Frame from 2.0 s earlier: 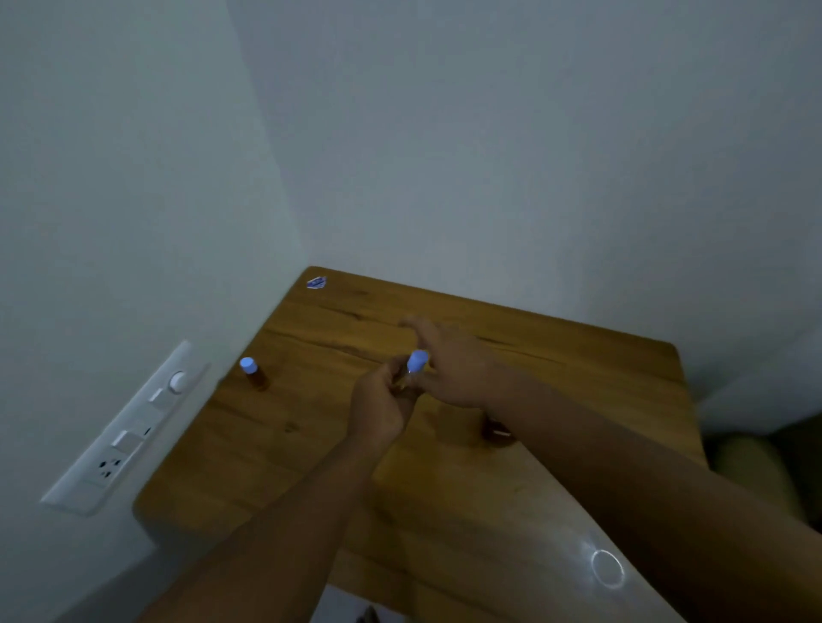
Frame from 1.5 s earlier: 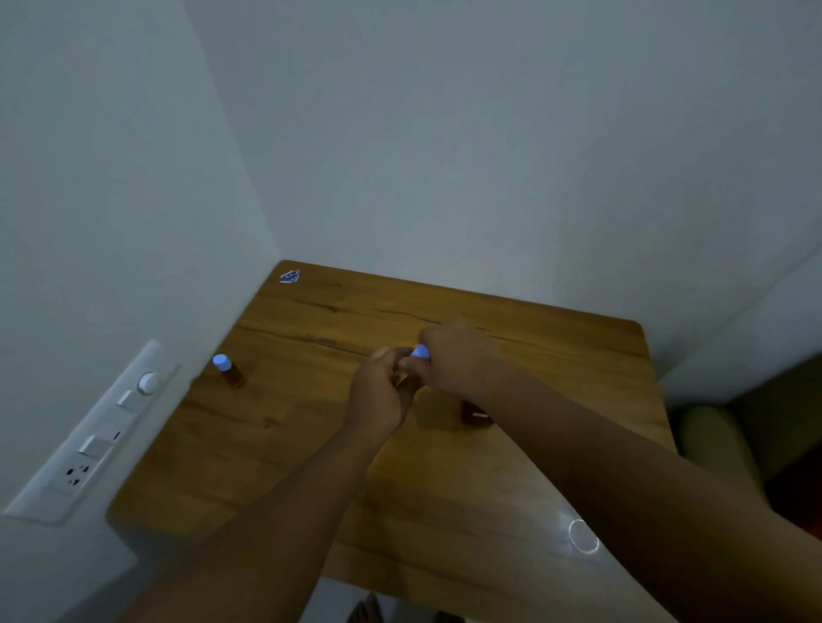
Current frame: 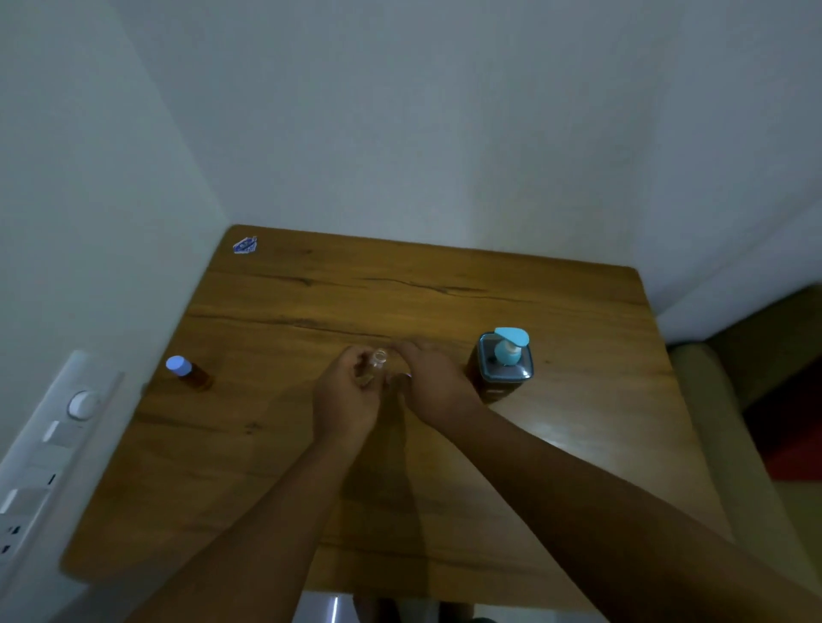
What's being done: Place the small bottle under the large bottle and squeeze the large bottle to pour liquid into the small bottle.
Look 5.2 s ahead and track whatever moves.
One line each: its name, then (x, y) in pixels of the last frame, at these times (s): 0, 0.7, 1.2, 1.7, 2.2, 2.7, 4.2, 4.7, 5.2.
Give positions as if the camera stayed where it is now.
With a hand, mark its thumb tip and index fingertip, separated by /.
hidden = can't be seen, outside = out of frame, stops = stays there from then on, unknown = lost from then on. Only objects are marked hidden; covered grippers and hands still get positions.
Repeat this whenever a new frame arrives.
small clear bottle: (372, 366) (471, 341) stops
left hand: (386, 374)/(377, 355) (483, 349)/(479, 322) (487, 351)/(477, 317) (485, 349)/(477, 321) (484, 349)/(477, 324) (486, 349)/(477, 324) (494, 354)/(475, 325) (488, 347)/(476, 326) (487, 348)/(473, 324)
right hand: (400, 377)/(387, 340) (512, 327)/(510, 335) (509, 327)/(507, 331) (507, 327)/(508, 337) stops

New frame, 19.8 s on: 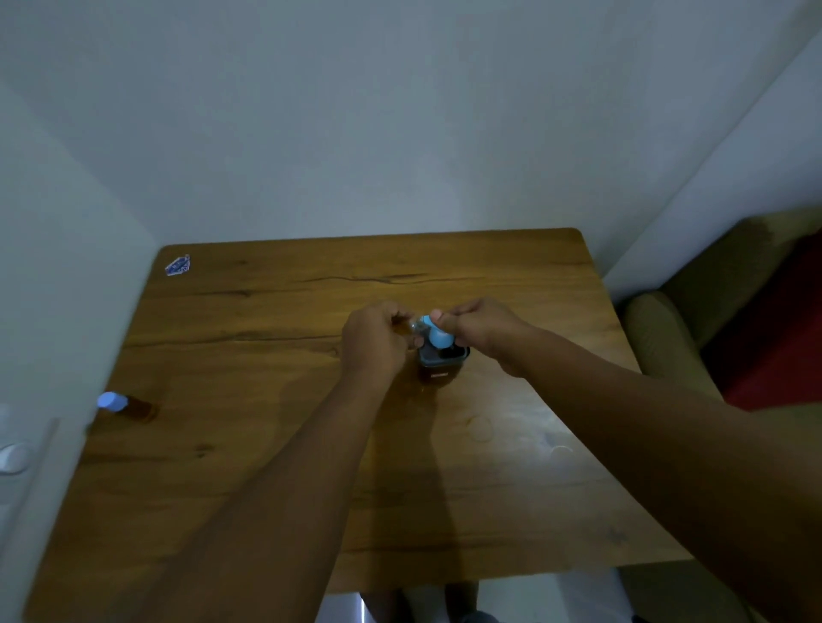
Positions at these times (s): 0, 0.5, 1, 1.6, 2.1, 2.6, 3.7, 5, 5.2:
left hand: (422, 342)/(412, 318) (422, 342)/(411, 317) (422, 341)/(412, 316) (422, 343)/(411, 319) (422, 342)/(411, 319) (421, 342)/(410, 318) (418, 343)/(411, 313) (398, 348)/(402, 316) (400, 347)/(404, 317)

